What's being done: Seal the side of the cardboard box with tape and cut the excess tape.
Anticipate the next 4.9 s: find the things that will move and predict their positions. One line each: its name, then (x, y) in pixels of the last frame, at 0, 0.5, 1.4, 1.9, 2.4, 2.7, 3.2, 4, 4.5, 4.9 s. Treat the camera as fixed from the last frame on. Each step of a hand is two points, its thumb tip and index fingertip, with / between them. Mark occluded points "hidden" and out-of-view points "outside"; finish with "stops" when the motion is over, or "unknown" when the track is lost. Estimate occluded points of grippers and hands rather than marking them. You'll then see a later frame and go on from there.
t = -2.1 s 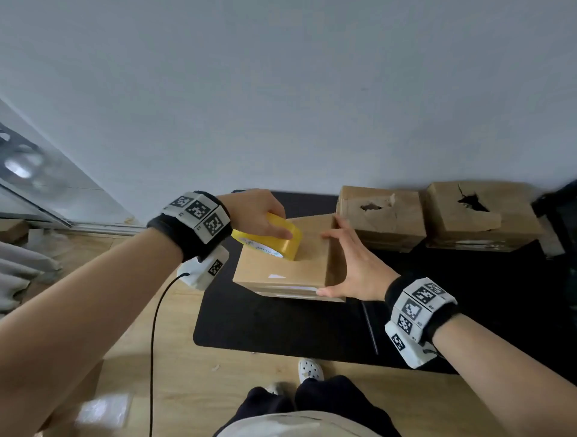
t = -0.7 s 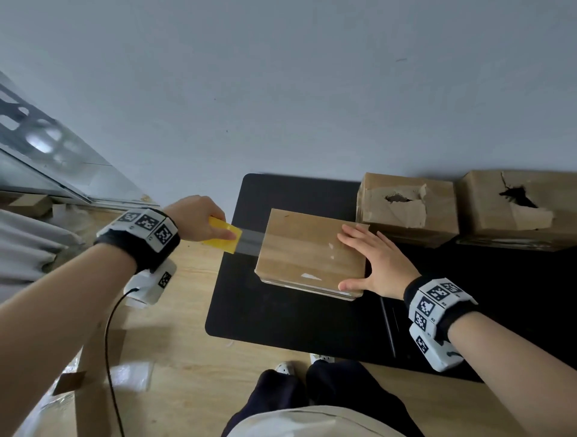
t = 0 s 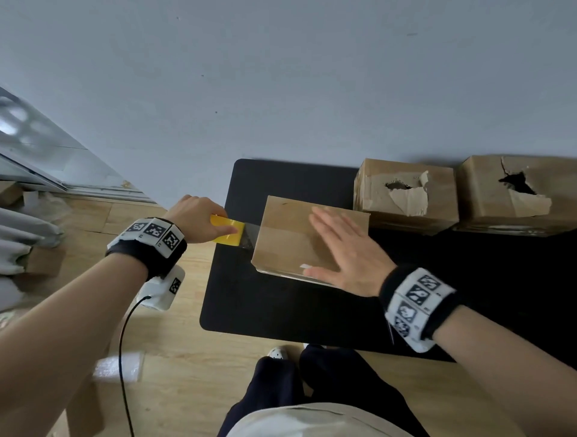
yellow tape roll: (225, 231) (224, 233) (219, 240) (167, 204) (278, 222) (285, 226) (225, 221) (235, 237) (229, 242) (243, 228)
cardboard box with patched top: (308, 241) (311, 240) (302, 244) (245, 236) (306, 257) (315, 254) (310, 248) (307, 250) (308, 250) (278, 259)
left hand: (238, 223)/(227, 219) (236, 227)/(225, 225) (232, 232)/(222, 234) (207, 191)/(176, 192) (307, 199)/(268, 206) (312, 204)/(271, 206) (256, 215)/(236, 220) (264, 227)/(249, 229) (260, 227)/(238, 233) (273, 221)/(240, 213)
right hand: (305, 269)/(311, 213) (292, 277)/(296, 234) (257, 275)/(259, 209) (245, 258)/(249, 178) (317, 288)/(323, 195) (318, 278)/(319, 200) (322, 280)/(321, 202) (317, 296)/(341, 218) (280, 279)/(274, 196) (293, 288)/(304, 207)

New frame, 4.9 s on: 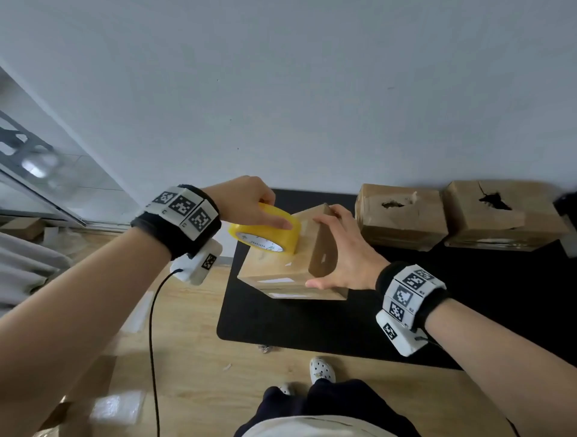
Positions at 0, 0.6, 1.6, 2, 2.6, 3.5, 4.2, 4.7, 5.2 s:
yellow tape roll: (265, 230) (340, 252) (272, 238) (271, 240) (268, 241) (271, 243) (239, 244) (241, 267) (231, 281)
cardboard box with patched top: (294, 257) (328, 270) (313, 262) stops
black utility knife: (394, 323) (394, 323) (394, 323) (394, 323) (402, 288) (317, 290) (395, 289) (372, 289) (385, 316)
left hand: (290, 223)/(262, 219) (374, 245)/(349, 243) (302, 238)/(299, 233) (301, 237)/(298, 236) (296, 233)/(300, 234) (302, 234)/(304, 239) (264, 234)/(257, 233) (249, 262)/(247, 258) (257, 286)/(254, 274)
right hand: (306, 284)/(314, 217) (345, 307)/(350, 243) (339, 293)/(344, 243) (370, 303)/(389, 279) (397, 272)/(392, 269) (315, 273)/(306, 281) (388, 279)/(391, 273) (369, 296)/(380, 286) (368, 295)/(377, 285)

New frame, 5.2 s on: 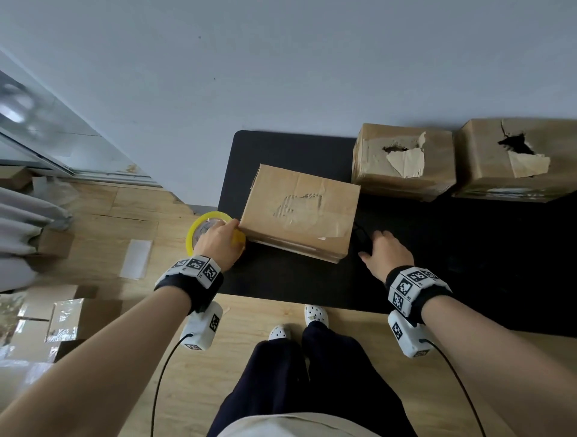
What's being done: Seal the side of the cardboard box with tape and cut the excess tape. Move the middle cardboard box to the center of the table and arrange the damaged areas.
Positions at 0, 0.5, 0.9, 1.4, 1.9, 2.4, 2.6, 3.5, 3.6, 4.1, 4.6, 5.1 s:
yellow tape roll: (213, 234) (223, 239) stops
cardboard box with patched top: (300, 213) (304, 211) (304, 209) (304, 206) (304, 207) (304, 210) (304, 209) (279, 145) stops
left hand: (241, 240)/(238, 227) (231, 227)/(239, 210) (306, 232)/(301, 201) (312, 228)/(298, 187) (295, 222)/(269, 181) (271, 217)/(242, 191) (260, 221)/(258, 201) (235, 160)/(234, 148) (235, 159)/(235, 146) (271, 160)/(273, 150) (356, 180)/(350, 179) (361, 166)/(346, 163)
right hand: (360, 249)/(371, 238) (363, 216)/(361, 196) (308, 243)/(311, 211) (311, 223)/(314, 190) (330, 218)/(345, 184) (345, 219)/(359, 204) (346, 233)/(347, 224) (317, 164)/(322, 155) (317, 162)/(322, 154) (333, 162)/(337, 156) (411, 175)/(416, 175) (447, 170)/(454, 157)

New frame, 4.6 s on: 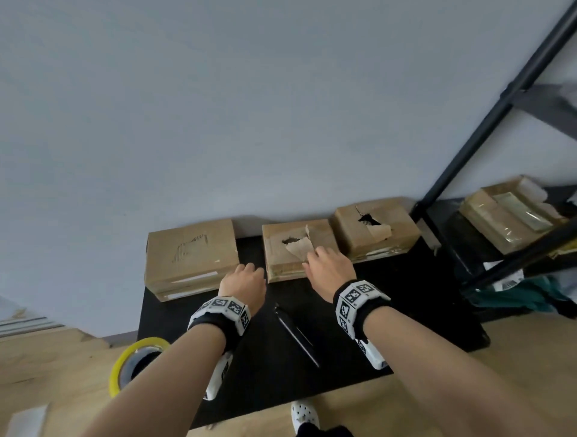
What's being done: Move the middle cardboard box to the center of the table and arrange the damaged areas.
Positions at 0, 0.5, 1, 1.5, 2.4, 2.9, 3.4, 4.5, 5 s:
small cardboard box with torn flap: (299, 249) (299, 247) (299, 246) (256, 287) (227, 316) stops
left hand: (264, 274)/(261, 273) (269, 259)/(257, 259) (268, 260)/(268, 255) (209, 303)/(206, 292) (181, 336)/(178, 311) (206, 344)/(208, 320) (208, 342)/(213, 310) (208, 347)/(214, 323) (207, 343)/(208, 311)
right hand: (303, 261)/(309, 259) (331, 248)/(333, 236) (331, 243)/(336, 232) (299, 283)/(297, 271) (259, 321)/(267, 290) (237, 341)/(231, 337) (242, 349)/(230, 328) (221, 342)/(222, 301) (241, 340)/(243, 295)

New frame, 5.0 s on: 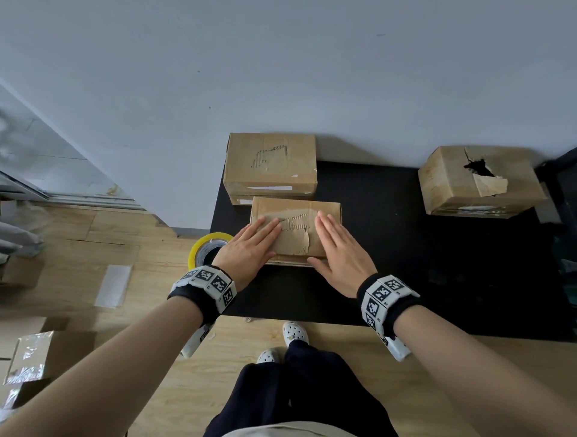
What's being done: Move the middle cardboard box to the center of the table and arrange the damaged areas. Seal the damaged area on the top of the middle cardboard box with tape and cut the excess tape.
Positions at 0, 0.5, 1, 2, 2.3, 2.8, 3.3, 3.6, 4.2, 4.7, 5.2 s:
yellow tape roll: (212, 253) (217, 257) (208, 261) (206, 258) (207, 258) (216, 253) (219, 248) (220, 257) (206, 259) (217, 226) (214, 224)
left hand: (277, 252)/(279, 223) (240, 277)/(220, 231) (208, 276)/(209, 264) (198, 266)/(202, 259) (195, 267)/(199, 264) (205, 266)/(213, 254) (211, 260)/(218, 248) (220, 247)/(213, 251) (223, 248)/(206, 256) (230, 217)/(223, 220) (232, 214)/(224, 217)
right hand: (308, 258)/(317, 216) (316, 265)/(310, 226) (293, 259)/(280, 236) (241, 248)/(248, 235) (244, 251)/(247, 243) (254, 250)/(255, 239) (251, 238)/(253, 238) (264, 220)/(264, 221) (321, 213)/(319, 212) (321, 218)/(323, 217) (318, 220)/(319, 220)

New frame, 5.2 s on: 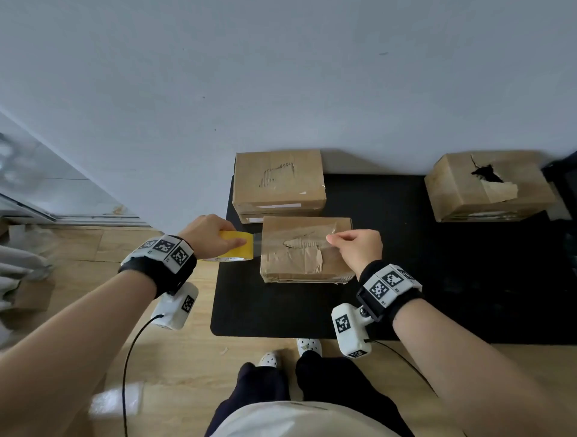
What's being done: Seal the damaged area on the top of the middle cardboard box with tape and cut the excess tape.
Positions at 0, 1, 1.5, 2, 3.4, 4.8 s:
black utility knife: hidden hidden (369, 280) hidden (301, 264) (280, 282)
left hand: (245, 236)/(236, 239) (242, 232)/(234, 237) (243, 236)/(250, 225) (239, 239)/(259, 233) (250, 235)/(257, 231) (245, 241)/(254, 239)
right hand: (329, 236)/(331, 235) (295, 231)/(303, 222) (269, 267)/(278, 229) (331, 255)/(340, 227) (305, 264)/(296, 263) (282, 277)/(278, 288)

